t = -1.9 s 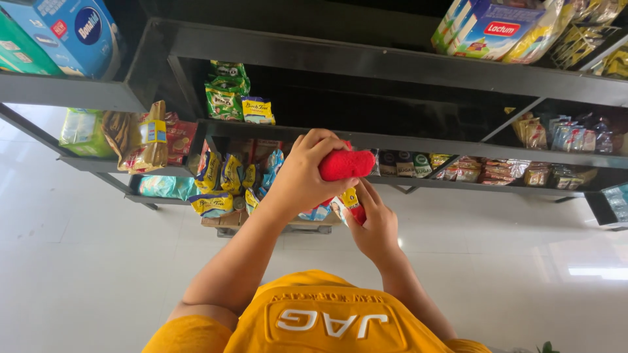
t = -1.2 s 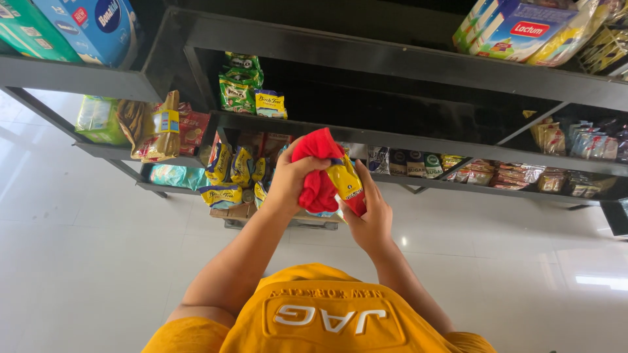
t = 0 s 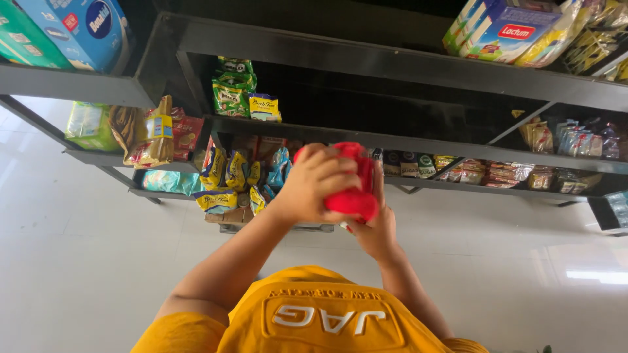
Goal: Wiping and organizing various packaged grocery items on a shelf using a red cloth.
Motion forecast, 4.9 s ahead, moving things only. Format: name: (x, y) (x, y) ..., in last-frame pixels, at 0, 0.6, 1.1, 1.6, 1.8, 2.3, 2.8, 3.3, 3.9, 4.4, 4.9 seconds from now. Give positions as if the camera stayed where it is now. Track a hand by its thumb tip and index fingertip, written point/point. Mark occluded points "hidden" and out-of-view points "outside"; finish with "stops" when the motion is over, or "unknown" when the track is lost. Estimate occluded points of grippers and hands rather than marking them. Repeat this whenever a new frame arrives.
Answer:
red cloth: (351, 181) (317, 164) (268, 145) (311, 177) (299, 173) (252, 176) (255, 169) (265, 176) (269, 137) (314, 173) (326, 164)
yellow and red Birch Tree pouch: (353, 222) (336, 201) (324, 176) (322, 218) (298, 214) (305, 181) (286, 153) (305, 166) (300, 180) (326, 226) (325, 242)
left hand: (352, 211)/(351, 177) (315, 191)/(329, 159) (281, 162)/(274, 133) (327, 198)/(312, 176) (308, 169)/(281, 168) (231, 175)/(251, 153) (285, 188)/(249, 148) (250, 172)/(254, 158) (280, 158)/(274, 143) (323, 216)/(324, 194) (335, 218)/(340, 183)
right hand: (343, 214)/(370, 170) (338, 215)/(355, 163) (335, 196)/(341, 158) (317, 216)/(321, 197) (300, 221)/(300, 192) (319, 193)/(314, 171) (293, 184)/(303, 155) (289, 189)/(309, 147) (302, 194)/(305, 166) (324, 203)/(325, 179) (322, 216)/(335, 177)

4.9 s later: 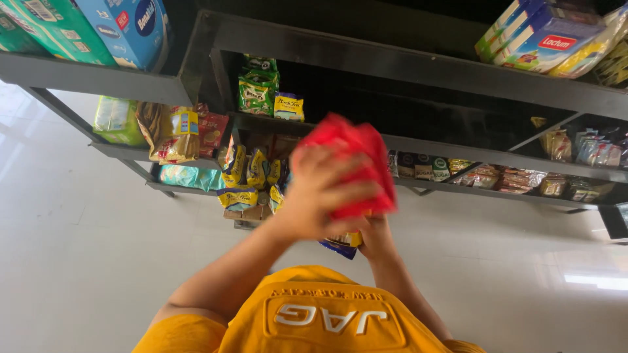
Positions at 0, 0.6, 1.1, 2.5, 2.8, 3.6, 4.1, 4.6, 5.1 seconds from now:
red cloth: (353, 165) (336, 152) (349, 195) (299, 243) (320, 234) (336, 150) (318, 133) (323, 132) (330, 125)
yellow and red Birch Tree pouch: (343, 241) (331, 211) (340, 172) (323, 205) (319, 183) (280, 112) (285, 111) (294, 105) (302, 103)
left hand: (360, 218)/(367, 184) (346, 146)/(329, 147) (340, 241)/(365, 213) (298, 197)/(316, 202) (282, 182)/(296, 165) (272, 115)/(270, 112) (277, 113)/(274, 107) (286, 103)/(283, 98) (295, 101)/(291, 95)
right hand: (342, 216)/(355, 178) (336, 225)/(342, 183) (365, 199)/(356, 183) (310, 229)/(321, 197) (316, 204)/(328, 188) (320, 128)/(327, 134) (307, 110)/(315, 113) (316, 108)/(317, 106) (321, 103)/(322, 99)

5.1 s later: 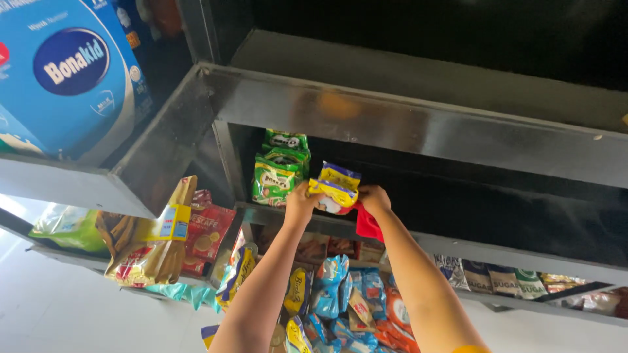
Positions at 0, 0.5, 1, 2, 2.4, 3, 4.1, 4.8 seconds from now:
red cloth: (369, 224) (364, 223) (365, 234) outside outside (239, 351) outside outside
yellow and red Birch Tree pouch: (333, 195) (331, 200) (329, 206) (324, 207) stops
yellow and blue Birch Tree pouch: (297, 336) (297, 336) (297, 336) (297, 336) (300, 323) (321, 323) outside outside
left hand: (324, 195)/(318, 186) (319, 200)/(314, 198) (316, 219)/(303, 197) outside outside outside/(232, 348) outside outside
right hand: (356, 194)/(357, 189) (355, 196)/(355, 190) (354, 201)/(356, 193) (297, 349)/(300, 344) (306, 337)/(321, 329) (342, 333)/(344, 333) outside outside

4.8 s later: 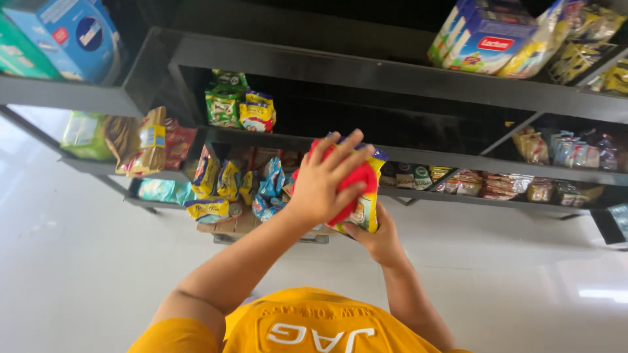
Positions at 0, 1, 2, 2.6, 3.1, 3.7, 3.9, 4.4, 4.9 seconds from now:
red cloth: (350, 183) (150, 120) (270, 196) (239, 141) (279, 148) (257, 198) (265, 174) (280, 171) (260, 124)
yellow and blue Birch Tree pouch: (361, 201) (234, 201) (276, 168) (314, 179) (310, 188) (263, 147) (255, 146) (269, 132) (291, 159)
left hand: (365, 190)/(371, 152) (151, 117)/(160, 113) (264, 226)/(273, 201) (254, 189)/(239, 162) (272, 167)/(283, 147) (258, 175)/(265, 146) (267, 180)/(274, 160) (264, 209)/(270, 188) (239, 104)/(248, 103)
right hand: (348, 226)/(355, 201) (262, 237)/(265, 196) (291, 207)/(298, 186) (313, 211)/(331, 186) (313, 218)/(326, 194) (265, 187)/(292, 150) (242, 186)/(289, 145) (283, 196)/(294, 171) (300, 191)/(309, 162)

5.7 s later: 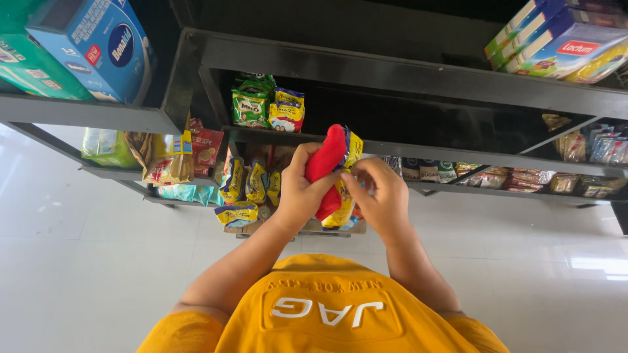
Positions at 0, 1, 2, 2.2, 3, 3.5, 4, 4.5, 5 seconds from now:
red cloth: (327, 167) (352, 161) (337, 168) (327, 214) (410, 220) (383, 211) (356, 209) (335, 203) (336, 153)
yellow and blue Birch Tree pouch: (343, 186) (355, 213) (354, 211) (366, 220) (374, 270) (365, 260) (371, 232) (350, 232) (342, 221)
left hand: (339, 172)/(325, 150) (357, 163)/(344, 158) (332, 172)/(348, 166) (345, 195)/(363, 200) (421, 261)/(443, 238) (388, 238)/(405, 188) (357, 216)/(368, 201) (342, 216)/(349, 199) (359, 188)/(343, 151)
right hand: (346, 178)/(357, 168) (385, 182)/(372, 167) (371, 210)/(376, 188) (392, 220)/(390, 203) (384, 261)/(405, 237) (390, 253)/(395, 229) (376, 234)/(393, 205) (374, 227)/(369, 206) (383, 190)/(362, 188)

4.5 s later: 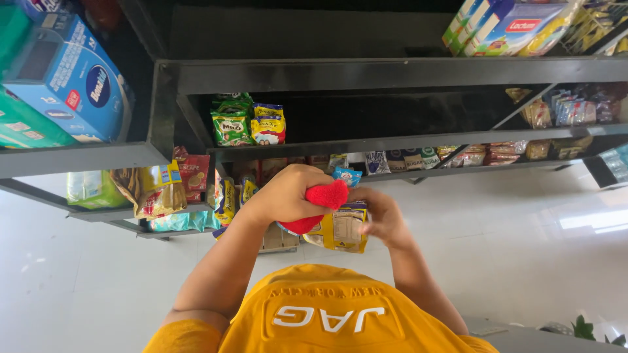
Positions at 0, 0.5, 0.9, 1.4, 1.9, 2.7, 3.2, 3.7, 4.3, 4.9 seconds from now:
red cloth: (320, 201) (311, 152) (345, 175) (289, 177) (264, 197) (260, 173) (277, 174) (293, 173) (298, 191) (297, 202)
yellow and blue Birch Tree pouch: (339, 227) (331, 220) (334, 225) (332, 196) (307, 186) (315, 167) (321, 171) (333, 167) (339, 172) (310, 206)
left hand: (329, 212)/(333, 195) (340, 181)/(317, 148) (348, 190)/(352, 163) (282, 168)/(305, 167) (290, 205)/(283, 174) (243, 182)/(246, 150) (274, 167)/(279, 139) (303, 177)/(287, 135) (307, 170)/(303, 158) (300, 176)/(293, 180)
right hand: (362, 218)/(354, 198) (365, 182)/(345, 184) (364, 180)/(351, 171) (383, 158)/(359, 157) (343, 148)/(329, 143) (336, 172)/(308, 169) (339, 180)/(321, 171) (344, 182)/(331, 171) (342, 193)/(341, 177) (312, 191)/(312, 184)

